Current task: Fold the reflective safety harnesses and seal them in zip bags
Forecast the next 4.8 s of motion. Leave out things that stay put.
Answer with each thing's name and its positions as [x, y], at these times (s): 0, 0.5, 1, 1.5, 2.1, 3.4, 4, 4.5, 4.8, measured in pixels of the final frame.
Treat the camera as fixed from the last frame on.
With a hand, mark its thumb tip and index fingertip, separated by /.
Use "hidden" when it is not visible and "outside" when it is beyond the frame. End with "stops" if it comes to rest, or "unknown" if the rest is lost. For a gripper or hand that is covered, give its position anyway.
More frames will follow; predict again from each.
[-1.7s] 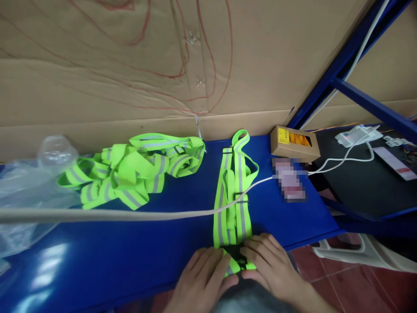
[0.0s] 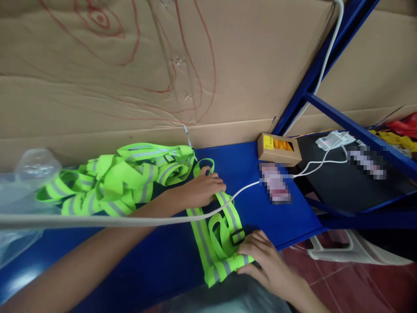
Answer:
neon green reflective harness: [216, 228] [224, 227] [225, 228] [221, 230] [221, 238] [220, 228] [210, 219] [218, 235] [218, 228]
left hand: [210, 193]/[221, 193] [204, 191]/[221, 184] [216, 197]/[221, 201] [230, 225]/[244, 209] [219, 230]/[232, 214] [233, 213]/[230, 211] [226, 195]/[222, 195] [229, 204]/[227, 201] [227, 202]/[229, 200]
right hand: [237, 275]/[237, 257] [247, 257]/[244, 243] [248, 256]/[242, 238] [245, 252]/[238, 234] [243, 252]/[232, 239] [229, 238]/[222, 235] [221, 235]/[209, 219] [228, 260]/[221, 235] [224, 243]/[229, 235]

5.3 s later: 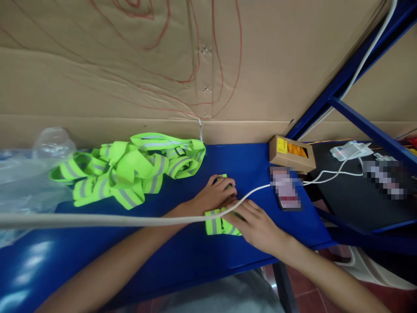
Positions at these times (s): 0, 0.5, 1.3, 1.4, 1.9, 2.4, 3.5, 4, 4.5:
neon green reflective harness: [220, 220] [220, 210] [224, 203] [223, 199] [223, 195] [221, 196] [220, 201] [219, 204] [225, 212]
clear zip bag: hidden hidden hidden hidden hidden outside outside outside [91, 211]
left hand: [232, 197]/[233, 195] [227, 187]/[231, 185] [221, 213]/[221, 207] [221, 206]/[219, 201] [216, 196]/[218, 193] [220, 203]/[219, 193] [193, 212]/[201, 183] unknown
right hand: [231, 225]/[220, 214] [226, 228]/[221, 212] [220, 200]/[228, 204] [221, 186]/[229, 193] [220, 205]/[219, 186] [221, 205]/[221, 190] [228, 203]/[218, 195] [231, 206]/[215, 198] [224, 226]/[217, 207]

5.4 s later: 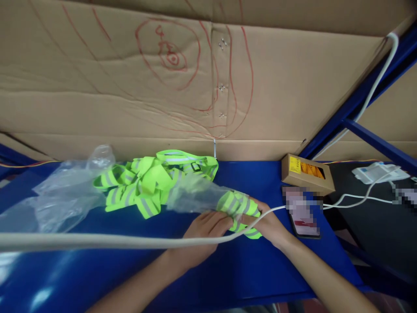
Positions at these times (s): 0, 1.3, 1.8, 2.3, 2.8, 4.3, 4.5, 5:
neon green reflective harness: [240, 213] [232, 216] [233, 217] [214, 196] [223, 201] [218, 242] [216, 246] [215, 257]
clear zip bag: [199, 196] [211, 199] [224, 208] [210, 192] [224, 205] [218, 237] [216, 241] [216, 252]
left hand: [224, 225]/[232, 224] [243, 233]/[238, 210] [248, 232]/[247, 210] [231, 218]/[234, 205] [238, 229]/[246, 224] [220, 206]/[218, 204] [218, 204]/[215, 209] [221, 210]/[220, 214]
right hand: [237, 220]/[236, 202] [231, 220]/[239, 206] [237, 216]/[245, 197] [234, 228]/[240, 190] [233, 228]/[239, 214] [246, 204]/[246, 209] [243, 208]/[243, 210] [239, 214]/[245, 219]

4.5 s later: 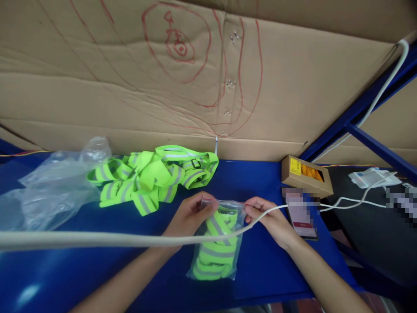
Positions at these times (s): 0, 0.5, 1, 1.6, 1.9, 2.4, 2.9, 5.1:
neon green reflective harness: [217, 246] [215, 257] [216, 259] [217, 255] [219, 265] [219, 266] [218, 273] [218, 276]
clear zip bag: [217, 241] [215, 252] [216, 253] [218, 250] [219, 260] [219, 262] [218, 267] [218, 272]
left hand: [220, 204]/[216, 208] [222, 209]/[220, 214] [222, 212]/[220, 215] [219, 207]/[217, 214] [225, 210]/[222, 218] [226, 216]/[226, 219] [230, 221]/[230, 224] [230, 222]/[231, 231]
right hand: [245, 208]/[244, 210] [240, 214]/[245, 219] [239, 212]/[242, 218] [242, 215]/[244, 218] [237, 220]/[239, 224] [235, 222]/[233, 222] [233, 227]/[233, 228] [229, 227]/[231, 231]

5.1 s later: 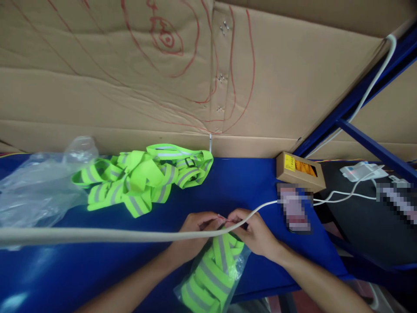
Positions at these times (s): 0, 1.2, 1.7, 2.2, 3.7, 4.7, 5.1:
neon green reflective harness: [214, 274] [210, 250] [210, 244] hidden [249, 172] stops
clear zip bag: [214, 270] [210, 246] [210, 240] hidden [248, 174] stops
clear zip bag: [29, 211] [29, 211] [29, 211] [29, 211] outside [80, 238] [80, 238]
neon green reflective harness: [189, 165] [189, 165] [189, 165] [189, 165] [189, 165] [188, 165] [195, 182]
left hand: [225, 220]/[227, 228] [212, 203]/[211, 208] [205, 198]/[209, 205] [115, 180]/[115, 162] [13, 289]/[8, 295] [167, 238]/[172, 231] [179, 212]/[180, 198]
right hand: [225, 224]/[227, 228] [235, 214]/[241, 222] [237, 211]/[238, 220] unknown

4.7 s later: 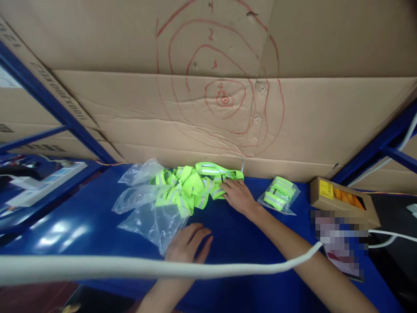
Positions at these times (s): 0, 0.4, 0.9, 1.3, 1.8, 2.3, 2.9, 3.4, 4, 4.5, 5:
neon green reflective harness: [223, 181] [229, 195] [240, 219] [241, 222] [242, 206] [249, 219] [252, 227] [251, 216] [250, 218] [256, 221] [255, 221]
left hand: [207, 238]/[211, 233] [216, 218]/[217, 207] [233, 249]/[243, 212] [229, 235]/[234, 221] [223, 212]/[225, 214] [244, 241]/[244, 217] [237, 232]/[245, 229] [232, 238]/[236, 219] [230, 233]/[240, 213] [244, 240]/[248, 225] [242, 235]/[245, 225]
right hand: [224, 194]/[219, 186] [250, 206]/[233, 199] [268, 241]/[246, 222] [258, 240]/[249, 221] [267, 224]/[265, 213] [268, 244]/[263, 242] [263, 247]/[250, 225] [283, 235]/[255, 211] [263, 241]/[262, 209] [266, 227]/[261, 218] [274, 230]/[268, 213]

